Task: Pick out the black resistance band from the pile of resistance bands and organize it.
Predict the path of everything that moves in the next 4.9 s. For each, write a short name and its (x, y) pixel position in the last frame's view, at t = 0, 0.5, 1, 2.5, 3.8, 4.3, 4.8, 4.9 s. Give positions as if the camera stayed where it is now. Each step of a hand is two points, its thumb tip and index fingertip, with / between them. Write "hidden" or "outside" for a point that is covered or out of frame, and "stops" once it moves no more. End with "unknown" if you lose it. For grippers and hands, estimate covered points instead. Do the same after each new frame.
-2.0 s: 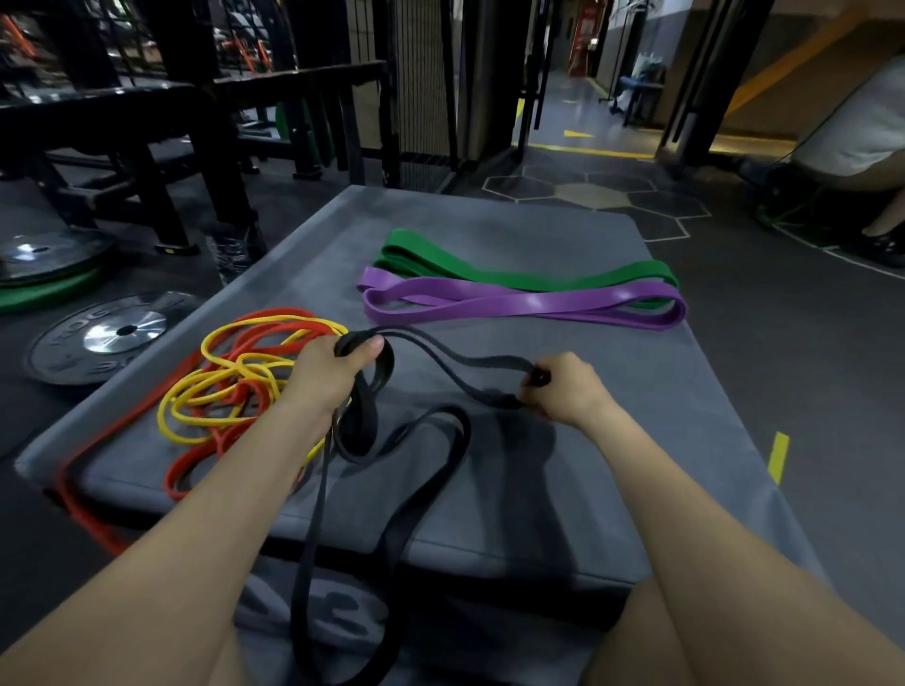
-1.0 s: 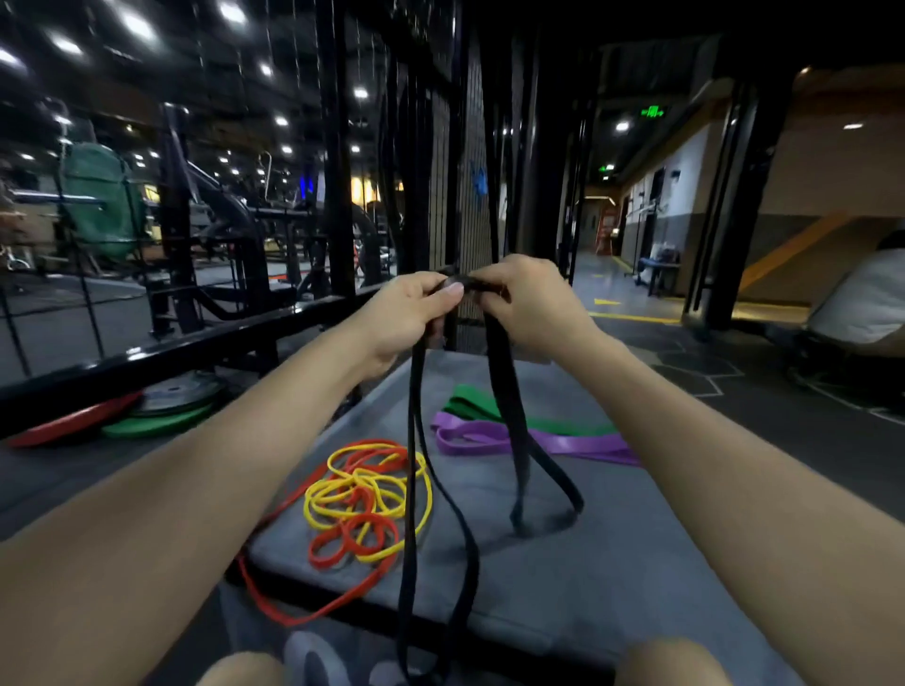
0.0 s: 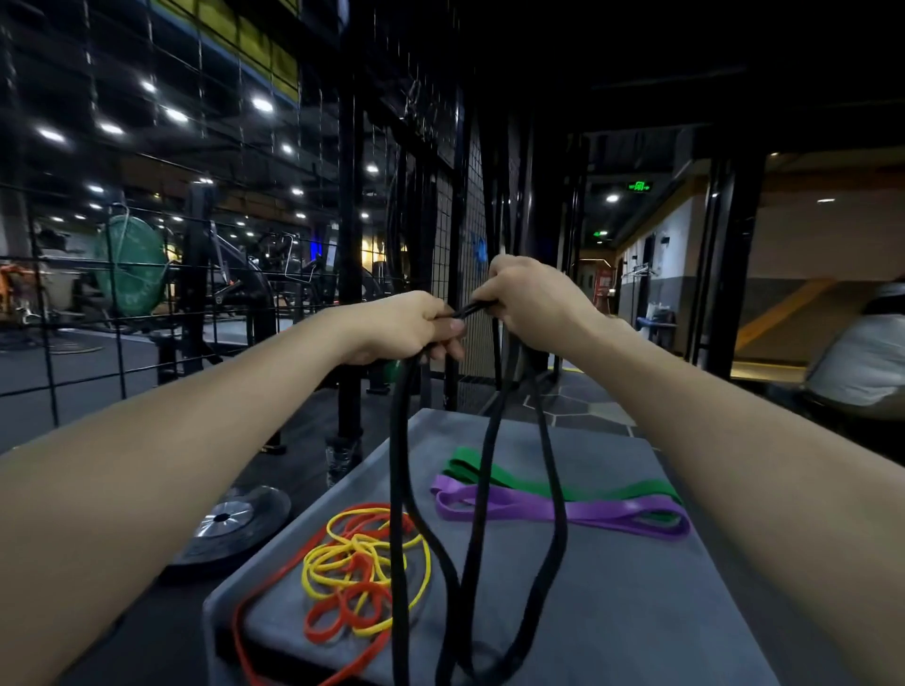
black resistance band: (478, 474) (464, 468) (480, 466) (558, 540) (554, 547) (545, 547) (550, 552) (553, 551)
left hand: (461, 321)/(468, 341) (461, 283)/(472, 294) (525, 345)/(507, 322) (552, 532)/(556, 515) (539, 529)/(536, 527) (480, 511)/(476, 508) (476, 476)/(474, 470) (477, 476)/(476, 466)
right hand: (490, 296)/(469, 300) (486, 275)/(486, 285) (521, 266)/(520, 294) (699, 550)/(697, 545) (575, 541)/(572, 532) (576, 548)/(572, 533) stops

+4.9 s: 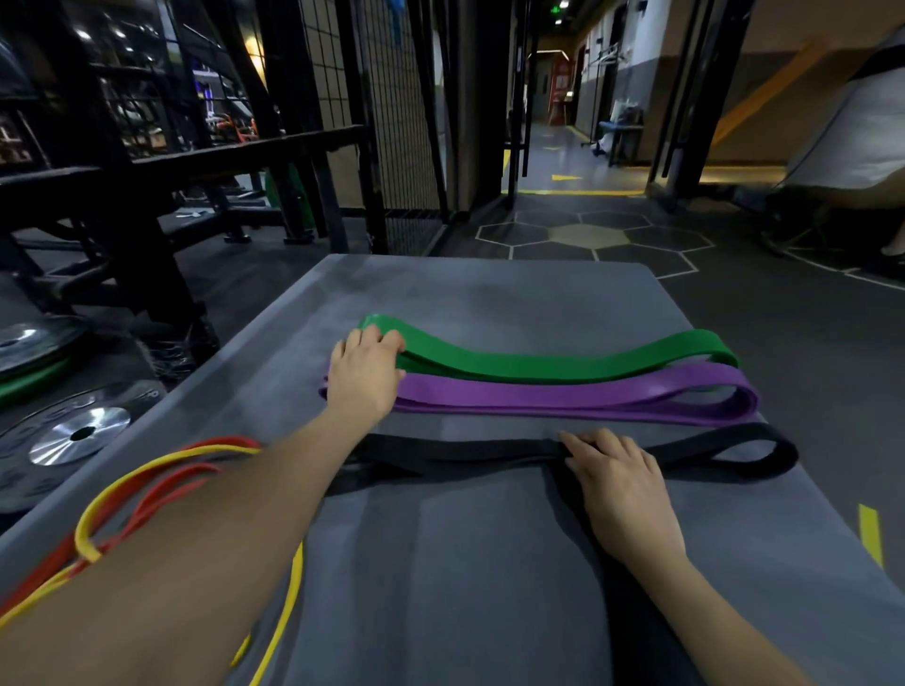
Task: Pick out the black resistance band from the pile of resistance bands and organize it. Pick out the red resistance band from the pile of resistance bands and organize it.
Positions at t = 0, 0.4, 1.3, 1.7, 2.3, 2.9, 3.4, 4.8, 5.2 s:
red resistance band: (156, 491) (156, 491) (156, 491) (156, 491) (156, 491) (156, 491) (181, 646) (157, 636) (192, 610)
yellow resistance band: (156, 509) (156, 509) (156, 509) (156, 509) (156, 509) (156, 509) (166, 575) (109, 586) (162, 592)
left hand: (399, 360)/(397, 342) (413, 372)/(413, 375) (385, 495)/(415, 462) (381, 456)/(402, 426) (427, 447)/(437, 404) (169, 602)/(184, 545) outside/(4, 636) outside outside
right hand: (574, 465)/(565, 437) (574, 465)/(565, 436) (577, 485)/(569, 450) (590, 474)/(576, 438) (562, 477)/(555, 430) (314, 545)/(319, 518) (130, 643)/(185, 533) (115, 567)/(91, 587) (255, 485)/(217, 508)

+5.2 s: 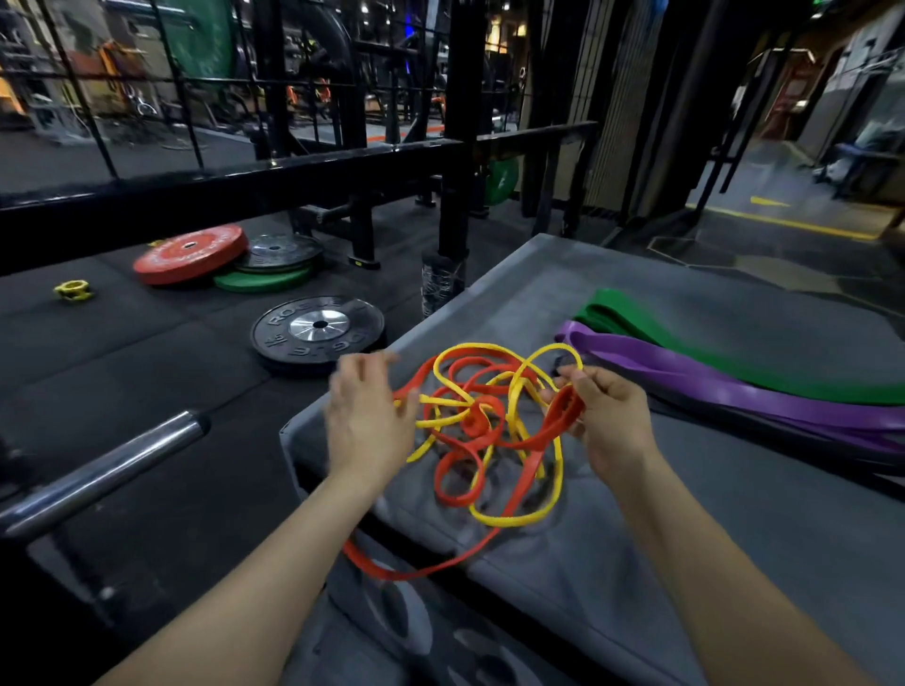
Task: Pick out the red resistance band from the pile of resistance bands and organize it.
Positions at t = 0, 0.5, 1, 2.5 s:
red resistance band: (467, 446) (445, 444) (452, 395) (457, 180)
yellow resistance band: (492, 417) (505, 425) (475, 417) (550, 343)
left hand: (417, 387)/(393, 354) (388, 353)/(390, 361) (445, 253)/(459, 265) outside
right hand: (573, 372)/(558, 375) (598, 388)/(595, 408) (455, 397)/(471, 327) (514, 223)/(527, 241)

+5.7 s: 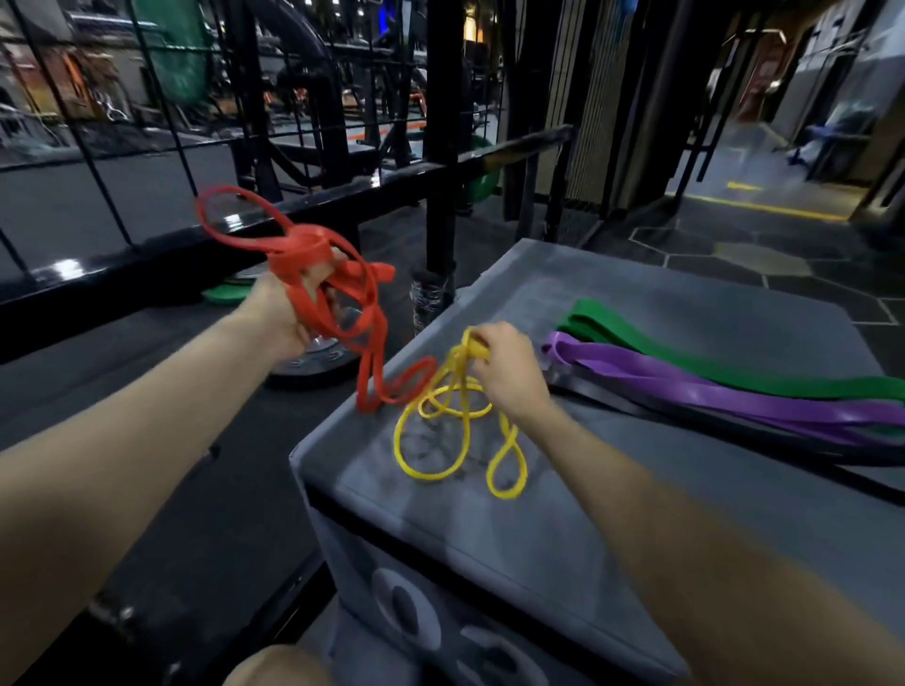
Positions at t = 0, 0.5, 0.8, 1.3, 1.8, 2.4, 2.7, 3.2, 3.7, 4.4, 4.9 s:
red resistance band: hidden hidden hidden (401, 327) (393, 310) (471, 277) (409, 352) (362, 351) (424, 392) (457, 421) (392, 433)
yellow resistance band: (457, 413) (428, 416) (444, 421) stops
right hand: (481, 363)/(475, 362) (468, 424)/(458, 425) (437, 330)/(434, 326) (483, 252)/(441, 251) (368, 193)/(363, 183) (499, 134)/(496, 24) (494, 234)/(471, 132) (428, 183)/(410, 143) (505, 111)/(481, 133) (675, 199)/(684, 183) (418, 400)/(365, 323)

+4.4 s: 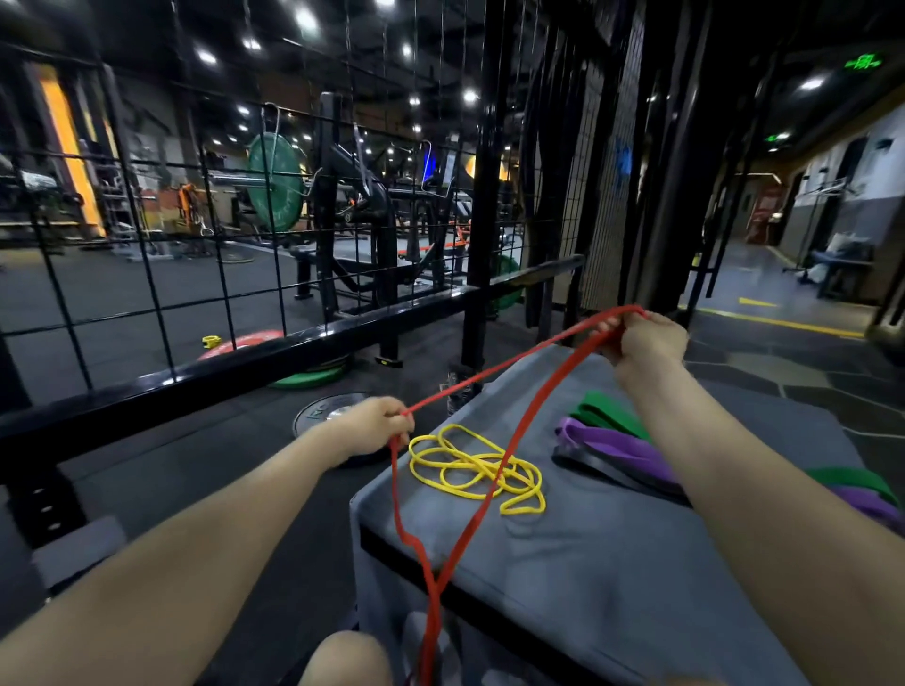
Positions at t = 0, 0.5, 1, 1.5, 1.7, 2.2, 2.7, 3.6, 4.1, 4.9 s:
red resistance band: (488, 460) (453, 448) (483, 429) (484, 446) (446, 439) (477, 442) (543, 375) (553, 437) (536, 412) (556, 452)
left hand: (408, 421)/(408, 432) (473, 307)/(483, 312) (457, 389)/(455, 385) (432, 358)/(439, 325) (461, 323)/(466, 306) (479, 313)/(490, 293) (408, 198)/(424, 197) (540, 343)/(544, 339) (466, 239)/(474, 270) (476, 422)/(481, 423)
right hand: (626, 323)/(624, 315) (471, 424)/(444, 382) (568, 270)/(572, 279) (548, 376)/(545, 391) (462, 353)/(450, 344) (479, 326)/(473, 338) (552, 399)/(539, 398) (542, 311)/(535, 323) (549, 380)/(534, 378) (592, 297)/(567, 293)

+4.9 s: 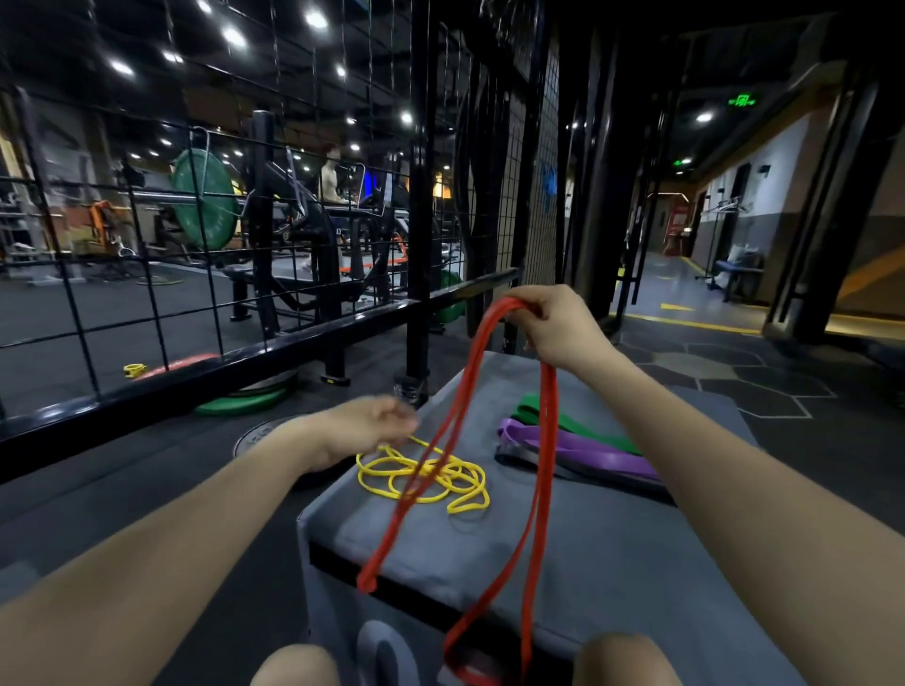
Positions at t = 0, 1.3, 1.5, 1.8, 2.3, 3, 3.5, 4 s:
red resistance band: (488, 446) (450, 379) (450, 388) (454, 384) (477, 405) (473, 395) (461, 405) (533, 479)
left hand: (415, 426)/(420, 426) (431, 211)/(443, 235) (450, 237)/(458, 265) (431, 239)/(430, 261) (480, 243)/(478, 270) (408, 237)/(429, 248) (359, 297)/(379, 302) (531, 421)/(536, 441)
right hand: (510, 306)/(489, 303) (483, 208)/(482, 226) (495, 210)/(486, 219) (495, 244)/(481, 244) (490, 255)/(484, 263) (538, 379)/(530, 377) (594, 460)/(585, 461) (565, 480)/(565, 485)

